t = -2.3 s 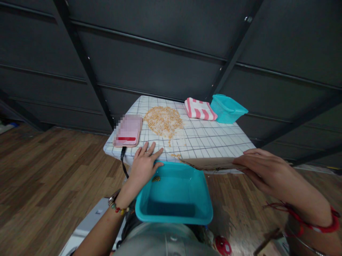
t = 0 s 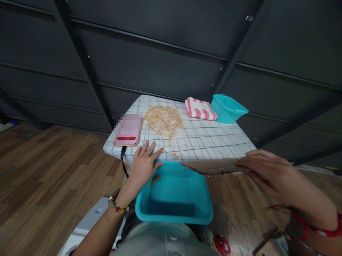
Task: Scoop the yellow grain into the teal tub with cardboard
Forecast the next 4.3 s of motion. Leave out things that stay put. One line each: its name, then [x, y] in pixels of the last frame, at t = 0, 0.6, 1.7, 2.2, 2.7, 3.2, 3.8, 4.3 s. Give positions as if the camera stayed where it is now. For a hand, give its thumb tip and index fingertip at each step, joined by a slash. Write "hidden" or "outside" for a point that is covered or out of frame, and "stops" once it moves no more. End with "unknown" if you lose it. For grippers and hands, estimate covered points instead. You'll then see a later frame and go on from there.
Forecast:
brown cardboard piece: [219, 166] [215, 163] [210, 158] [212, 161] [212, 158] [210, 159] [212, 163] [214, 164]
right hand: [247, 167]/[236, 169] [242, 163]/[231, 165] [234, 159]/[224, 161] [238, 162]/[228, 161] [235, 160]/[226, 159] [237, 160]/[226, 161] [239, 164]/[225, 163] [240, 165]/[227, 165]

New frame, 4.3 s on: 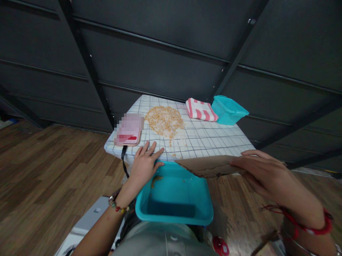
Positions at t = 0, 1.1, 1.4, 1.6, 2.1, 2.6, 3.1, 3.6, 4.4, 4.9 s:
brown cardboard piece: [215, 166] [215, 157] [206, 157] [208, 160] [209, 165] [215, 156] [220, 149] [218, 150] [222, 161] [220, 168]
right hand: [241, 167]/[228, 167] [239, 160]/[229, 160] [230, 160]/[220, 163] [232, 161]/[221, 165] [235, 166]/[223, 168] [240, 160]/[228, 160] [238, 153]/[233, 156] [236, 153]/[230, 157] [250, 164]/[239, 164] [248, 171]/[237, 172]

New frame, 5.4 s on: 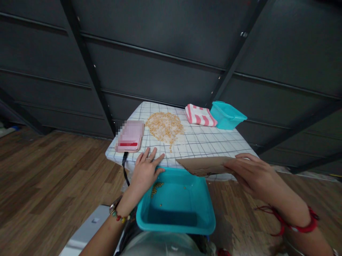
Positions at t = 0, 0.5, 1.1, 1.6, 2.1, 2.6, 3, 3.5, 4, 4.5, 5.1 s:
brown cardboard piece: [212, 165] [211, 148] [210, 157] [210, 144] [199, 139] [200, 143] [196, 148] [195, 146] [198, 147] [201, 150] [209, 152]
right hand: [236, 168]/[226, 172] [225, 153]/[217, 156] [233, 159]/[221, 164] [227, 147]/[218, 150] [213, 141]/[206, 144] [219, 144]/[210, 147] [216, 147]/[206, 152] [214, 144]/[205, 149] [221, 145]/[211, 148] [222, 147]/[212, 150] [229, 151]/[220, 154]

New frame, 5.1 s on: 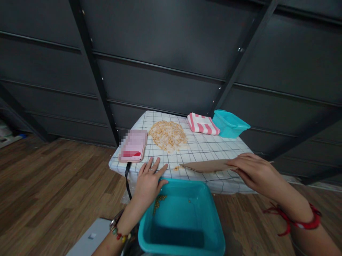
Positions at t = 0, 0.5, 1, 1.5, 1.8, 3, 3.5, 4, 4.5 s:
brown cardboard piece: [215, 166] [215, 169] [215, 171] [219, 180] [220, 176] [224, 187] [221, 181] [220, 173] [217, 172]
right hand: [236, 166]/[227, 168] [238, 171]/[229, 172] [238, 175]/[227, 174] [244, 183]/[233, 184] [246, 181]/[237, 182] [255, 189]/[240, 188] [248, 184]/[237, 185] [247, 177]/[235, 176] [242, 175]/[232, 176]

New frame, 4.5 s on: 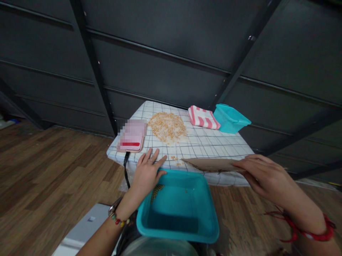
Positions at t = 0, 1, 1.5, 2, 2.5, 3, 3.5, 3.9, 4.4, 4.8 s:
brown cardboard piece: [219, 164] [222, 169] [224, 174] [217, 171] [218, 167] [213, 168] [216, 177] [216, 172] [216, 168] [215, 164]
right hand: [245, 169]/[234, 168] [248, 173]/[236, 173] [253, 178]/[240, 178] [245, 173]/[234, 176] [245, 170]/[234, 169] [241, 171]/[229, 172] [247, 177]/[232, 178] [244, 174]/[230, 175] [245, 171]/[230, 170] [243, 169]/[228, 169]

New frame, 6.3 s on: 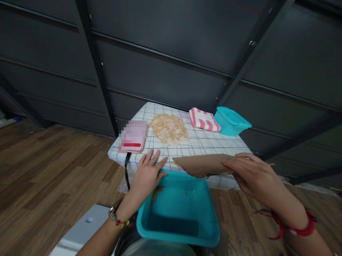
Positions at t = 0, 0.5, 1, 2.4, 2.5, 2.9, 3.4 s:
brown cardboard piece: [209, 164] [207, 168] [211, 166] [212, 176] [213, 179] [216, 159] [210, 159]
right hand: [238, 168]/[223, 168] [236, 171]/[224, 175] [237, 168]/[227, 170] [235, 176]/[225, 182] [239, 179]/[226, 183] [238, 164]/[232, 168] [230, 163]/[225, 165]

